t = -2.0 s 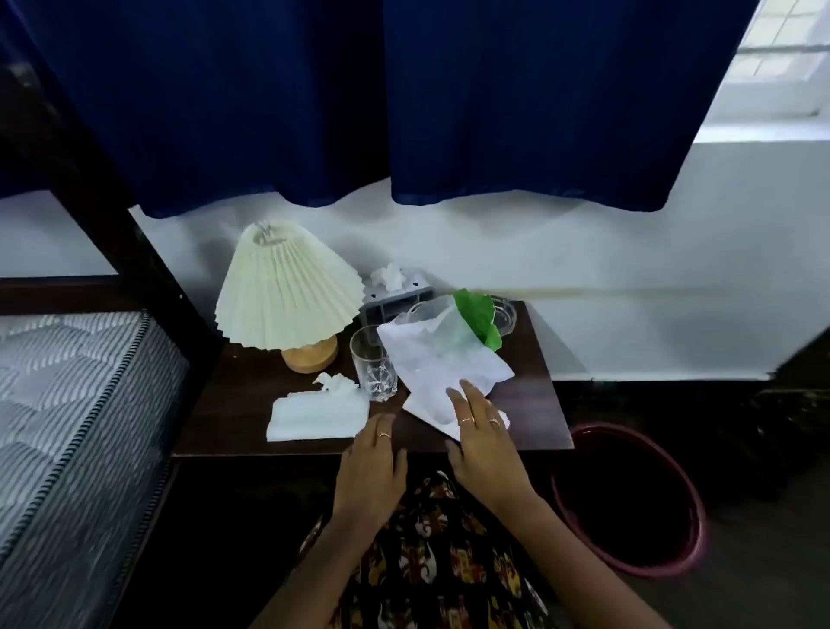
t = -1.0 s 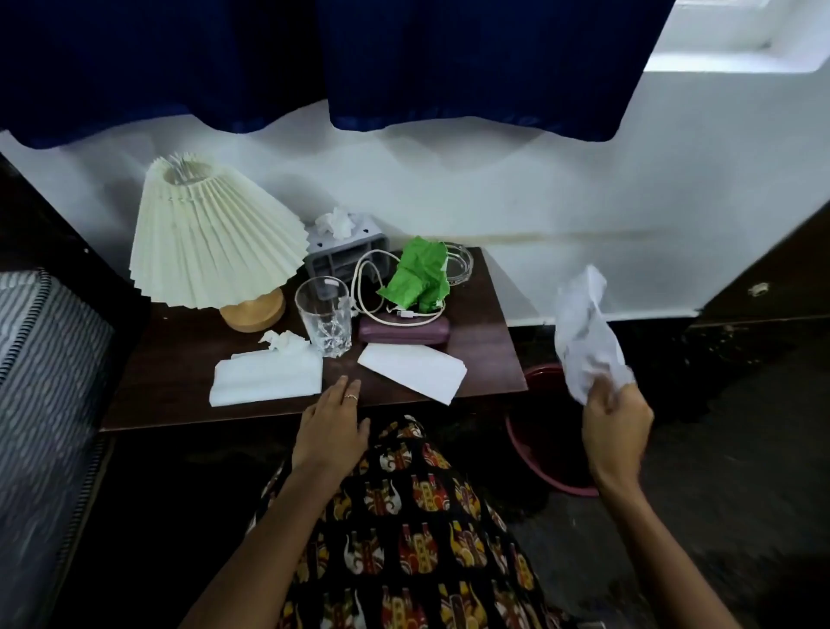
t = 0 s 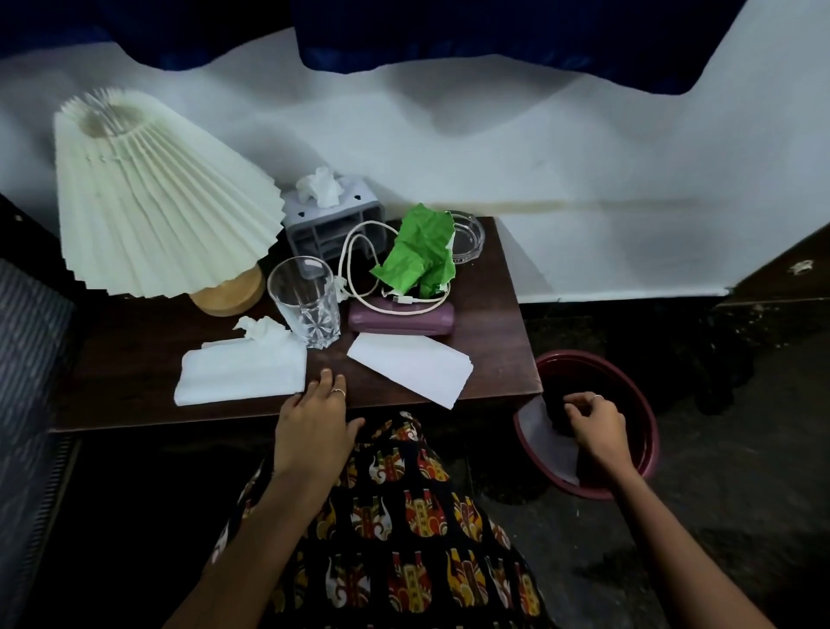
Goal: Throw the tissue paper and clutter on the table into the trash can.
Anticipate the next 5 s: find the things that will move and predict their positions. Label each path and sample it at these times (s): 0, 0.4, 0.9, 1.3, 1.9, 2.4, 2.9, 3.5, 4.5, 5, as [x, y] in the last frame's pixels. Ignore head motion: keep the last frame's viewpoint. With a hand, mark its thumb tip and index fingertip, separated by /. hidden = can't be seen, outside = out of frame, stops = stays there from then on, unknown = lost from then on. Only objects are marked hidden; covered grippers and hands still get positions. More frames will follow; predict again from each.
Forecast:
green wrapper: [419, 252] [419, 252] [405, 248] [438, 218] [613, 408] [549, 444] stops
crumpled white tissue: [319, 187] [319, 187] [319, 187] [319, 187] [319, 187] [319, 187] [319, 187] [319, 187] [486, 223] [594, 416]
left hand: [363, 408]/[340, 362] [356, 416]/[338, 363] [346, 417]/[338, 361] [346, 417]/[341, 361] [354, 417]/[348, 363] [356, 416]/[348, 365] [353, 418]/[347, 364] [348, 411]/[344, 360] [355, 417]/[343, 366] [365, 424]/[348, 376]
right hand: [569, 406]/[565, 401] [532, 328]/[523, 328] [424, 260]/[437, 243] [458, 245]/[480, 211] [618, 407]/[615, 409] [585, 421]/[581, 421] [546, 326]/[552, 312] [331, 190]/[314, 153] [461, 231]/[468, 223] [583, 420]/[593, 422]

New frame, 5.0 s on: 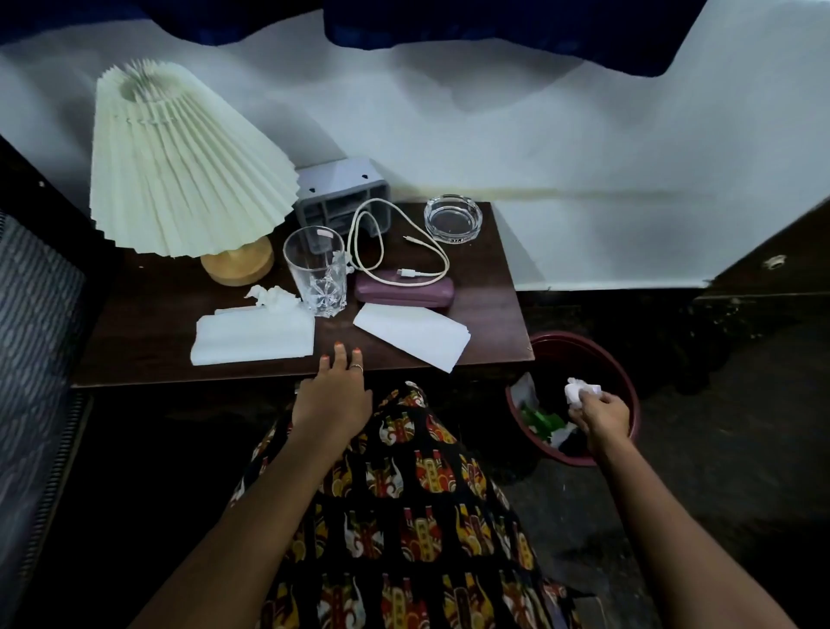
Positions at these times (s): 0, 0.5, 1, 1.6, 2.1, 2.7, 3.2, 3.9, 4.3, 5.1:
crumpled white tissue: [581, 392] [547, 402] stops
crumpled white tissue: [274, 298] [274, 298] [274, 298] [265, 293] [523, 307] [556, 402] stops
small white tissue scrap: [341, 262] [341, 262] [341, 262] [341, 262] [341, 262] [341, 262] [341, 262] [341, 262] [402, 277] [542, 311]
left hand: [370, 385]/[354, 342] [366, 383]/[353, 341] [324, 378]/[317, 351] [311, 377]/[307, 367] [329, 374]/[326, 349] [347, 370]/[343, 342] [349, 364]/[340, 338] [341, 343]/[340, 331] [342, 344]/[341, 330] [346, 363]/[340, 333]
right hand: [571, 391]/[580, 395] [507, 282]/[500, 271] [273, 318]/[259, 310] [258, 307]/[247, 296] [516, 300]/[508, 295] [610, 376]/[608, 375] [496, 271]/[487, 269] [338, 224]/[326, 229] [334, 265]/[330, 262] [553, 312]/[555, 301]

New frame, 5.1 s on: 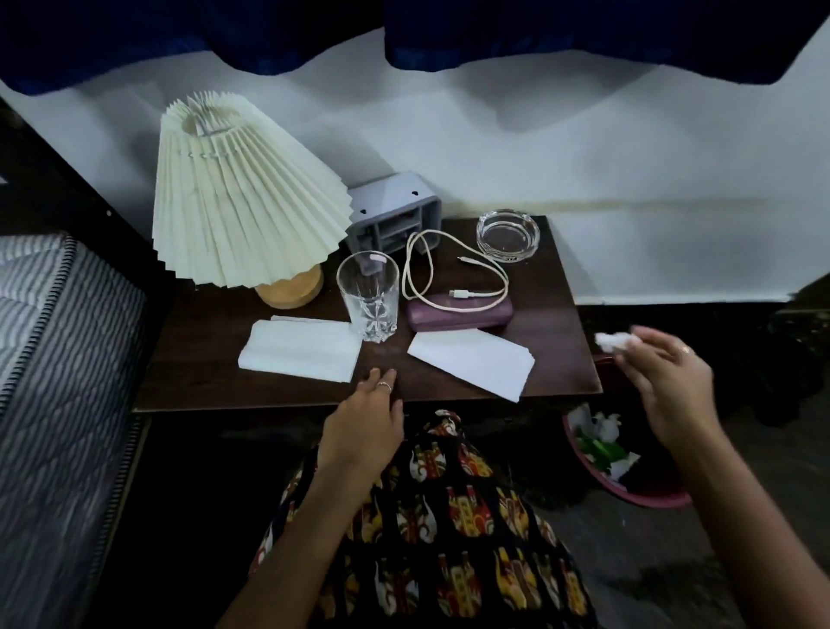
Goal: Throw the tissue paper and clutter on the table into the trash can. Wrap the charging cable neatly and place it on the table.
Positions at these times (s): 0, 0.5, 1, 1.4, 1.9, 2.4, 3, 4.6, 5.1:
small white tissue scrap: [613, 341] [671, 436] hidden hidden hidden hidden hidden hidden hidden
white charging cable: [453, 274] [453, 274] [453, 274] [453, 274] [463, 239] [626, 75] outside [557, 472] [537, 481]
left hand: [399, 395]/[391, 362] [395, 411]/[396, 375] [410, 397]/[399, 363] [415, 389]/[405, 355] [409, 394]/[400, 353] [468, 343]/[435, 273] [668, 266]/[704, 336] [258, 403]/[308, 417] [574, 527]/[572, 547]
right hand: [629, 344]/[632, 332] [696, 455]/[685, 448] [580, 320]/[573, 313] [470, 320]/[464, 297] [478, 187]/[479, 188] outside unknown

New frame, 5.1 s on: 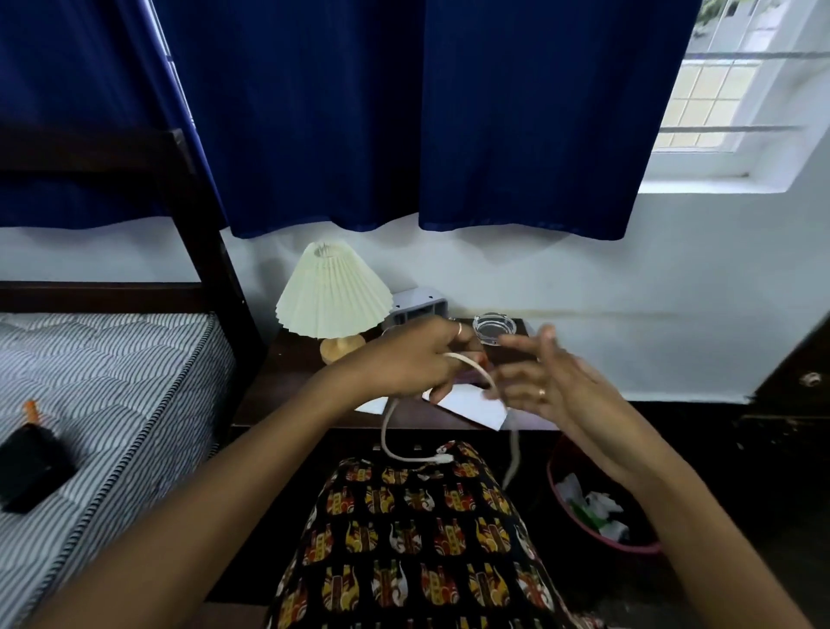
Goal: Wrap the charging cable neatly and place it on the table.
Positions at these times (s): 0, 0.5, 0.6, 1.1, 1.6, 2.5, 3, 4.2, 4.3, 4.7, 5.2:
white charging cable: [473, 366] [528, 321] [542, 323] [457, 323] [406, 377] [467, 333] [471, 329] [463, 325] [481, 328] [498, 331] [474, 279]
left hand: [477, 356]/[480, 371] [429, 413]/[428, 423] [420, 411]/[425, 427] [405, 306]/[426, 276] [412, 301]/[421, 287] [452, 343]/[489, 347] [458, 299]/[494, 292] [454, 297]/[490, 326] [464, 302]/[503, 331] [478, 294]/[522, 312] [458, 249]/[494, 242]
right hand: [534, 336]/[492, 347] [623, 273]/[599, 290] [641, 267]/[617, 282] [504, 388]/[495, 396] [453, 435]/[443, 424] [508, 284]/[502, 287] [497, 337]/[474, 350] [481, 294]/[476, 292] [483, 294]/[477, 294] [528, 298]/[500, 316] [488, 387]/[473, 399]

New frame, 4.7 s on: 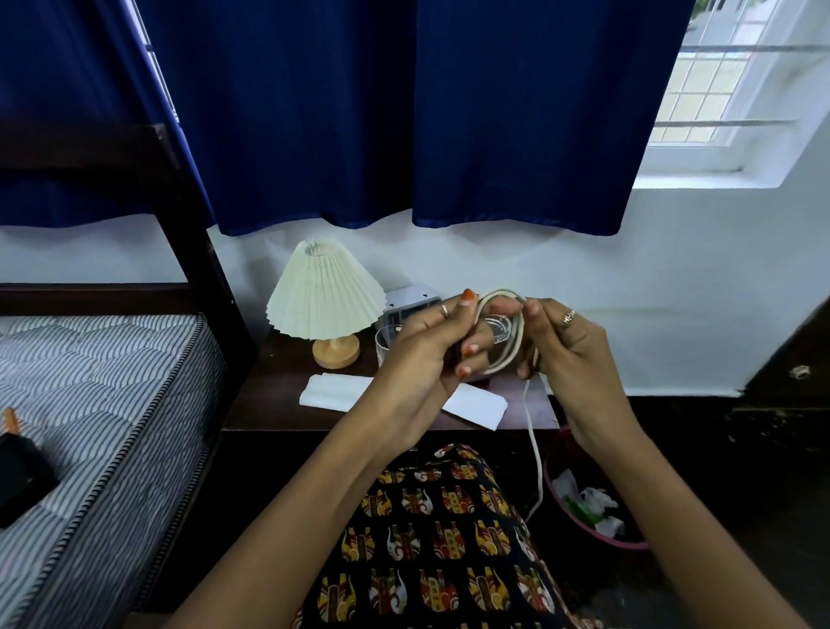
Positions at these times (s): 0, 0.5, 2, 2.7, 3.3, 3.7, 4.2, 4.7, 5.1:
white charging cable: [497, 333] [472, 279] [504, 334] [458, 316] [472, 352] [485, 342] [482, 359] [472, 377] [448, 381]
left hand: [477, 297]/[523, 314] [455, 250]/[493, 241] [487, 294]/[531, 323] [467, 299]/[483, 294] [450, 317]/[486, 352] [449, 297]/[475, 325] [454, 319]/[469, 352] [451, 337]/[458, 369] [427, 344]/[452, 376]
right hand: [528, 299]/[499, 318] [487, 391]/[471, 402] [532, 288]/[521, 304] [467, 404]/[465, 399] [491, 305]/[482, 308] [505, 323]/[487, 315] [502, 335]/[480, 344] [473, 382]/[467, 368] [449, 392]/[441, 371]

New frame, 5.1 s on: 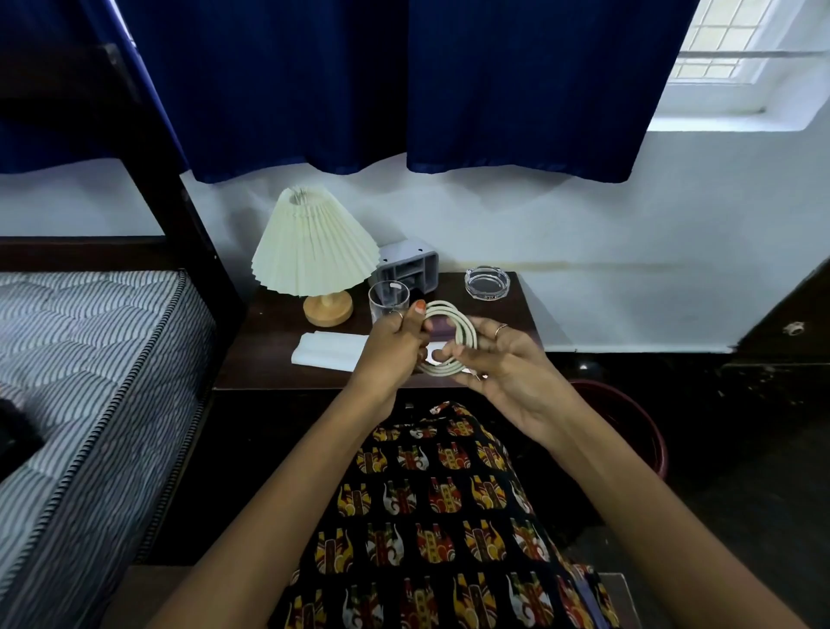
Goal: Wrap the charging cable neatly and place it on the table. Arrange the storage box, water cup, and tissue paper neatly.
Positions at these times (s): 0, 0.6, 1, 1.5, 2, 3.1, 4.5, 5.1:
white charging cable: [446, 338] [410, 361] [350, 373] [255, 356] [252, 353] [254, 343] stops
table lamp with pleated shade: [314, 246] [314, 246] [314, 246] [314, 246] [314, 246] [315, 250] [285, 236] [284, 225]
left hand: [424, 300]/[451, 333] [399, 341]/[414, 355] [337, 373]/[351, 370] [244, 360]/[244, 354] [240, 359]/[242, 351] [323, 329]/[315, 330] [290, 309]/[283, 321] [315, 315]/[320, 324]
right hand: [448, 350]/[439, 328] [435, 375]/[417, 352] [378, 381]/[377, 368] [276, 356]/[274, 352] [269, 356]/[275, 355] [338, 327]/[328, 320] [312, 318]/[305, 306] [341, 292]/[332, 270]

